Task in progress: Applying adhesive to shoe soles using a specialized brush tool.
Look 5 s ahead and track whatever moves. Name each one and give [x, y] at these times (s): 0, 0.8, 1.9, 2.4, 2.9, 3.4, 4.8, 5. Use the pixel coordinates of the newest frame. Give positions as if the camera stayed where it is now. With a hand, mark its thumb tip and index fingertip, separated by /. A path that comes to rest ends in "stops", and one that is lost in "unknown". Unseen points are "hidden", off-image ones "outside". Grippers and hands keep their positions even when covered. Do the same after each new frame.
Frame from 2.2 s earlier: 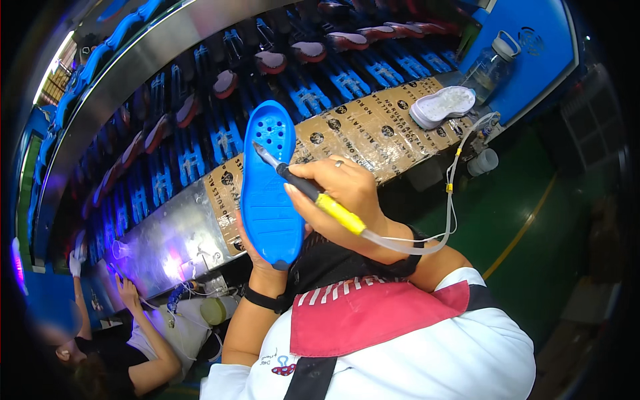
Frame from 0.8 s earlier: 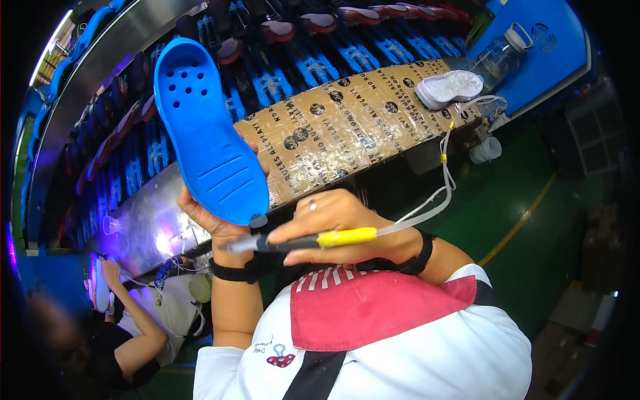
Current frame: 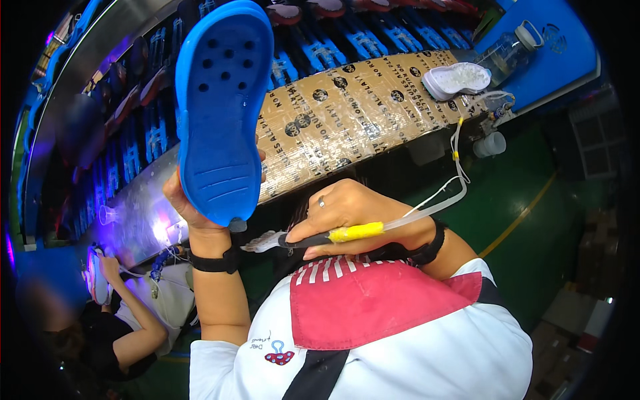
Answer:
glue brush with yellow-taped handle: [314, 238] [317, 240] [360, 166] [462, 151] [467, 159] [453, 157] [465, 168] [461, 170]
blue shoe sole with orange trim: [222, 120] [291, 183] [287, 156] hidden outside hidden outside outside
left hand: [171, 171]/[225, 123] [247, 159]/[269, 161] [242, 158]/[279, 150] outside unknown
right hand: [307, 258]/[291, 237] [314, 253]/[300, 244] [351, 173]/[352, 153] [456, 156]/[456, 141] [463, 162]/[462, 149] [450, 161]/[448, 149] [460, 170]/[459, 158] [457, 172]/[456, 160]

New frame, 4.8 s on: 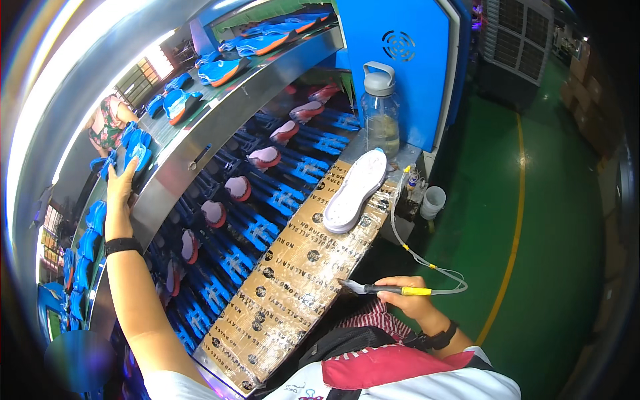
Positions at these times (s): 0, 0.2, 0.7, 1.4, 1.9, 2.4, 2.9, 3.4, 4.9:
glue brush with yellow-taped handle: [384, 289] [382, 293] [381, 294] [355, 305] [347, 321] [314, 341] outside outside outside
blue shoe sole with orange trim: hidden hidden [98, 210] [90, 274] [99, 265] [207, 335] [252, 352] [235, 368] [272, 366]
left hand: [129, 158]/[107, 162] [137, 149]/[113, 155] [109, 213]/[102, 203] [77, 293]/[70, 282] [99, 296]/[107, 254] [201, 352]/[228, 331] [258, 377]/[275, 355] [239, 385]/[258, 361] [254, 369]/[270, 372]
right hand: [379, 295]/[374, 285] [378, 298]/[374, 288] [376, 303]/[373, 290] [353, 313]/[349, 301] [347, 329]/[340, 316] [312, 347]/[304, 336] [261, 394]/[247, 392] outside outside

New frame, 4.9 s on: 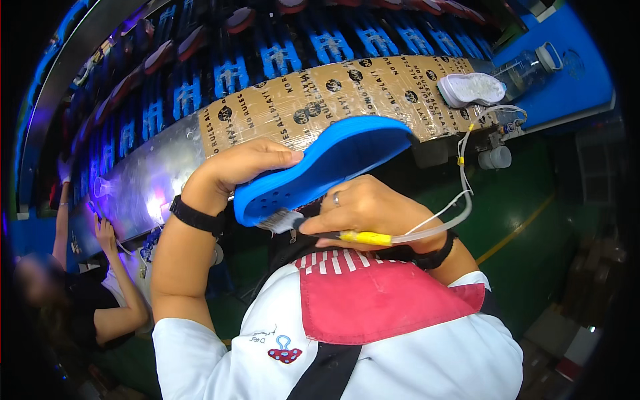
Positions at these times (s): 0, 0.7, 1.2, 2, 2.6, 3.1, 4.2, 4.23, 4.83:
glue brush with yellow-taped handle: [325, 233] [351, 212] [357, 181] [286, 179] [283, 193] [296, 230] [315, 239] stops
blue shoe sole with orange trim: [320, 165] [290, 151] [261, 157] [270, 126] [234, 113] [208, 116] [297, 144] [296, 147] [286, 177]
left hand: [298, 153]/[303, 173] [263, 148]/[276, 155] [221, 167]/[266, 154] [233, 165]/[272, 139] [205, 157]/[256, 114] [177, 157]/[228, 108] [230, 133]/[271, 127] [233, 134]/[272, 130] [249, 145]/[270, 146]
right hand: [324, 240]/[316, 230] [345, 223]/[334, 208] [350, 197]/[347, 173] [279, 172]/[281, 154] [270, 212]/[267, 185] [287, 246]/[273, 220] [308, 254]/[297, 241] [310, 255]/[300, 242] [313, 248]/[302, 239]

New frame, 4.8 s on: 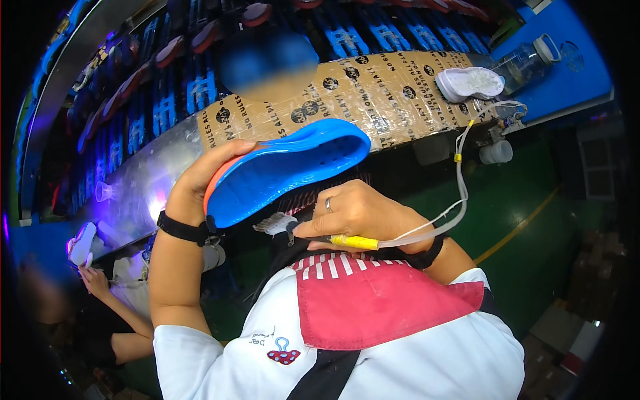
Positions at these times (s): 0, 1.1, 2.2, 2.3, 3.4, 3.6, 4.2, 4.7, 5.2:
glue brush with yellow-taped handle: [316, 235] [349, 172] [330, 174] [330, 174] [335, 176] [373, 161] [481, 167] [492, 178] [474, 161]
blue shoe sole with orange trim: [285, 172] [248, 154] [250, 152] [250, 152] [255, 161] [252, 156] outside hidden hidden
left hand: [247, 141]/[269, 142] [207, 171]/[236, 154] [210, 186]/[235, 162] [210, 186]/[235, 162] [214, 174]/[253, 159] [211, 176]/[253, 160] unknown
right hand: [313, 244]/[302, 235] [334, 174]/[335, 161] [318, 175]/[279, 131] [320, 175]/[281, 129] [335, 164]/[333, 100] [367, 158]/[382, 92] [470, 164]/[493, 123] [484, 173]/[505, 139] [466, 159]/[482, 121]

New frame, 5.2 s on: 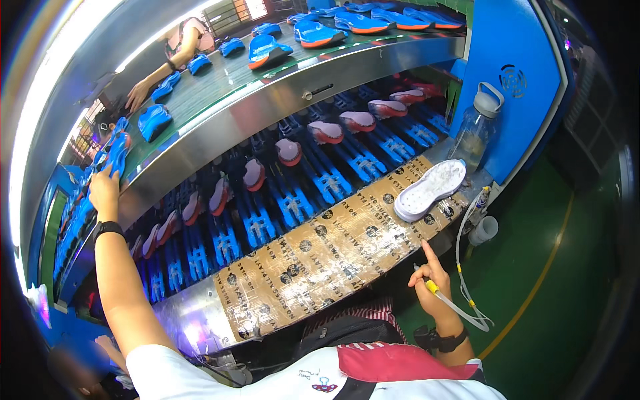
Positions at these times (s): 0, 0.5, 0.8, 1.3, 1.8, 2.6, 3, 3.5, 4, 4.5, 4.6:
glue brush with yellow-taped handle: [426, 280] [426, 277] [426, 283] [418, 292] [381, 308] [309, 333] [316, 315] [276, 349] [274, 364] [274, 377] [273, 363]
blue shoe sole with orange trim: [154, 121] [156, 116] [142, 128] [157, 142] [194, 226] [208, 293] [229, 310] [270, 318] [251, 314] [219, 316] [210, 318]
left hand: [115, 173]/[108, 165] [155, 124]/[153, 108] [121, 134]/[119, 118] [137, 157]/[167, 137] [183, 236]/[226, 214] [208, 306]/[234, 285] [222, 323]/[255, 306] [262, 335]/[287, 317] [246, 337]/[270, 315] [221, 334]/[249, 309] [216, 336]/[239, 308]
right hand: [420, 279]/[427, 241] [419, 277]/[423, 236] [419, 283]/[425, 242] [408, 291]/[411, 245] [371, 306]/[358, 261] [299, 333]/[276, 306] [302, 323]/[303, 305] [272, 349]/[267, 343] [270, 362]/[261, 356] [267, 380]/[256, 369] [267, 371]/[258, 357]

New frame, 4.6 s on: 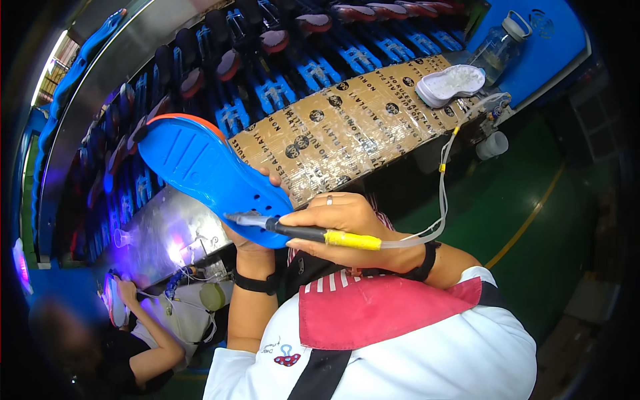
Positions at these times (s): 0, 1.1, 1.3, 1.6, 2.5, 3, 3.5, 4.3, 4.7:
glue brush with yellow-taped handle: [303, 231] [314, 251] [317, 249] [322, 245] [337, 204] [306, 201] [271, 213] [276, 243] [292, 234]
blue shoe sole with orange trim: [212, 177] [304, 195] [299, 203] [292, 212] [252, 201] [259, 180] [256, 158] [228, 162] [204, 168]
left hand: [216, 208]/[250, 167] [273, 193]/[290, 199] [276, 197]/[289, 208] [268, 206]/[279, 217] [214, 220]/[252, 197] [225, 212]/[252, 183] [235, 205]/[261, 173] [207, 213]/[243, 160] [186, 217]/[214, 160]
right hand: [293, 247]/[284, 221] [314, 263]/[303, 251] [318, 265]/[307, 252] [322, 262]/[310, 247] [329, 216]/[320, 199] [288, 209]/[289, 197] [261, 211]/[260, 195] [267, 252]/[256, 231] [284, 258]/[273, 235]

